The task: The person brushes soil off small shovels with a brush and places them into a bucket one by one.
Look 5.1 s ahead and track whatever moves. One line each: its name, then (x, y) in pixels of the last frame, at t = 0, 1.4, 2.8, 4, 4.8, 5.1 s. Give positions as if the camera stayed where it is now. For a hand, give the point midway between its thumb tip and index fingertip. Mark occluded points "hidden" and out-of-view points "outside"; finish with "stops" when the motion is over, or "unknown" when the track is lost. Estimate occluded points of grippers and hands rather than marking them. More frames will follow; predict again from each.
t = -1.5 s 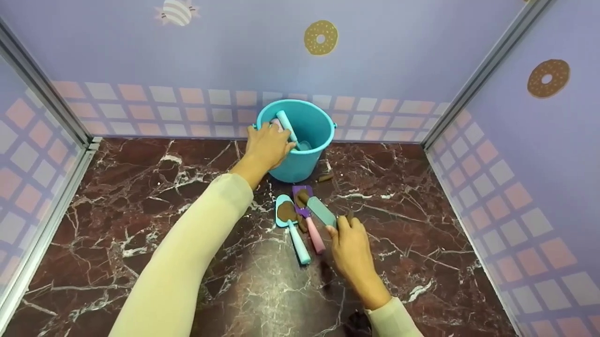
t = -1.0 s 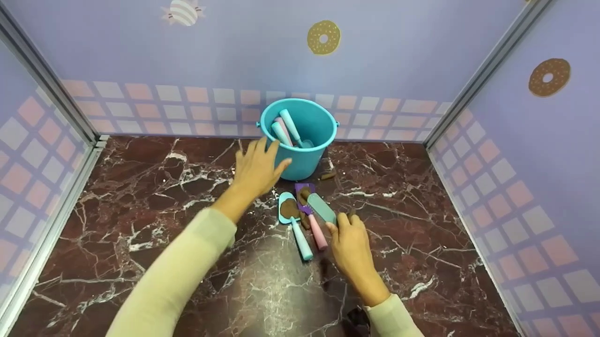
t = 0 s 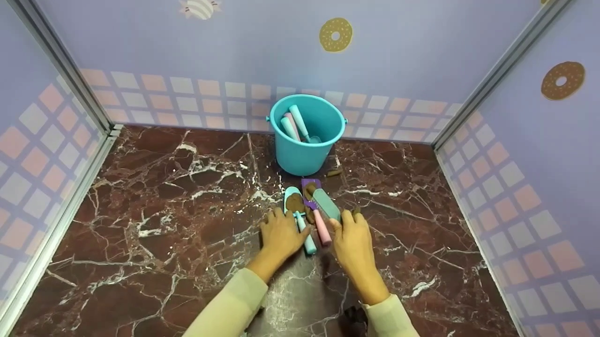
green scrub brush: (327, 206) (320, 205) (319, 195) (305, 211) (303, 210) (321, 197)
light blue toy shovel: (299, 217) (281, 201) (295, 202) (289, 198) (286, 197) (290, 206)
left hand: (296, 216) (270, 203) (284, 205) (276, 202) (277, 204) (279, 208)
right hand: (333, 219) (327, 216) (327, 203) (315, 220) (315, 218) (327, 206)

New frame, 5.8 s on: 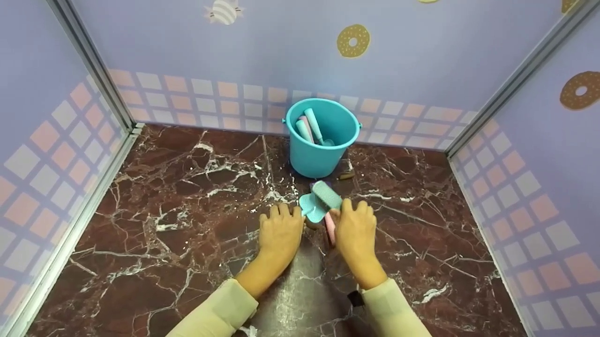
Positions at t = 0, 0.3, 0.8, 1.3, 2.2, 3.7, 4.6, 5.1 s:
green scrub brush: (328, 196) (316, 202) (325, 195) (311, 208) (339, 196) (327, 195) (328, 194) (317, 202)
light blue toy shovel: (307, 210) (306, 210) (305, 210) (319, 199) (306, 217) (298, 224) stops
left hand: (295, 210) (293, 210) (292, 211) (290, 211) (291, 217) (291, 226) stops
right hand: (334, 206) (326, 212) (331, 204) (321, 215) (343, 204) (331, 206) (331, 206) (323, 213)

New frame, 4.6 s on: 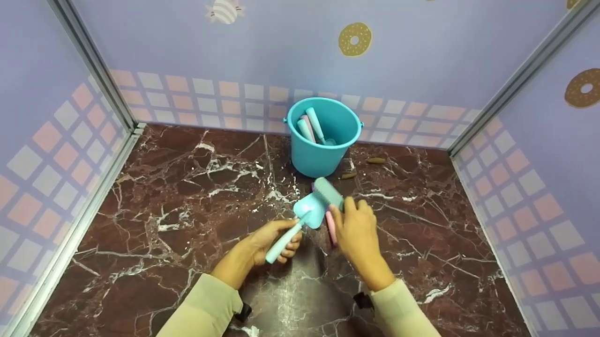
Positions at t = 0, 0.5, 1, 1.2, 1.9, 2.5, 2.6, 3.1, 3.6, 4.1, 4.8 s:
green scrub brush: (329, 194) (318, 202) (304, 215) (310, 209) (337, 197) (334, 216) (334, 217) (329, 221) (335, 220) (336, 220) (366, 207)
light blue toy shovel: (300, 223) (299, 223) (296, 224) (298, 224) (294, 211) (305, 145) (306, 140) (317, 124) (314, 133) (312, 137) (304, 136)
left hand: (293, 226) (292, 225) (291, 224) (292, 225) (288, 214) (299, 150) (301, 144) (304, 119) (307, 124) (310, 126) (284, 175)
right hand: (333, 206) (324, 213) (314, 222) (318, 219) (343, 209) (341, 227) (340, 229) (335, 232) (340, 232) (342, 231) (369, 220)

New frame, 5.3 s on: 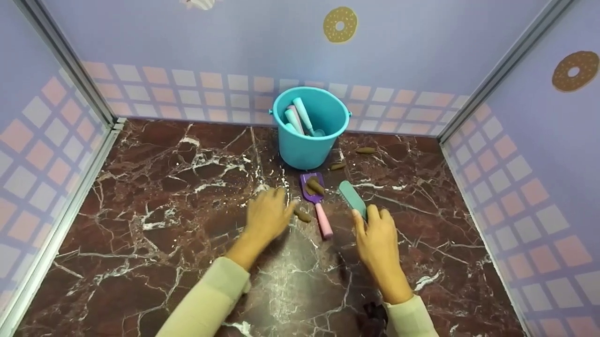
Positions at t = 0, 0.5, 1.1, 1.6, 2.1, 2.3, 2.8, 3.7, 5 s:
green scrub brush: (352, 198) (362, 210) (363, 214) (349, 209) (310, 206) (306, 207) (308, 203) (315, 195) (310, 204)
purple shovel with pink handle: (318, 204) (321, 204) (319, 194) (302, 195) (294, 200) (293, 195) (306, 191) (292, 202) (289, 202)
left hand: (287, 191) (319, 210) (313, 209) (283, 202) (281, 197) (277, 195) (283, 198) (281, 202) (279, 201)
right hand: (357, 212) (365, 221) (365, 224) (352, 221) (317, 218) (313, 219) (316, 212) (324, 205) (318, 211)

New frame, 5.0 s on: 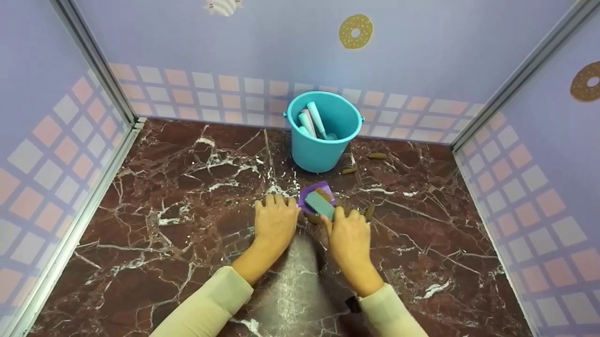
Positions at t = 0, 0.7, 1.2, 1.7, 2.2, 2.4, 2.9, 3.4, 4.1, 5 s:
green scrub brush: (321, 206) (319, 209) (328, 198) (329, 197) (313, 205) (318, 201) (328, 194) (341, 192) stops
purple shovel with pink handle: (304, 200) (302, 201) (306, 204) (306, 206) (317, 194) (305, 206) (302, 202) (303, 205) (306, 209) (301, 203)
left hand: (291, 202) (289, 202) (291, 204) (292, 206) (290, 203) (290, 203) (288, 202) (285, 205) (291, 209) (289, 214)
right hand: (328, 213) (327, 216) (335, 209) (335, 205) (323, 212) (327, 210) (335, 203) (344, 201) (347, 203) (347, 205)

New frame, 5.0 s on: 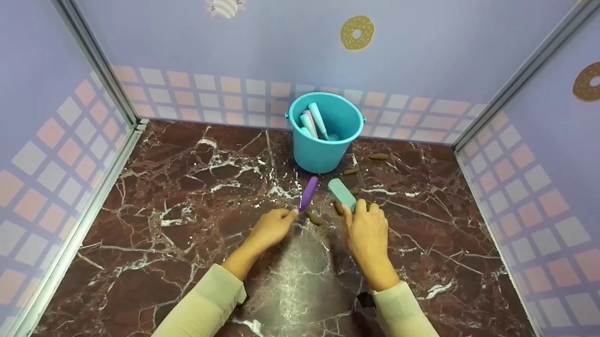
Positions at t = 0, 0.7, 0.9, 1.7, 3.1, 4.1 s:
green scrub brush: (343, 195) (308, 209) (315, 204) (317, 204) (306, 213) (350, 193)
purple shovel with pink handle: (303, 204) (304, 213) (305, 215) (305, 217) (305, 213) (304, 200)
left hand: (291, 215) (297, 217) (298, 218) (297, 222) (297, 220) (297, 203)
right hand: (349, 206) (318, 218) (322, 213) (324, 216) (317, 221) (355, 207)

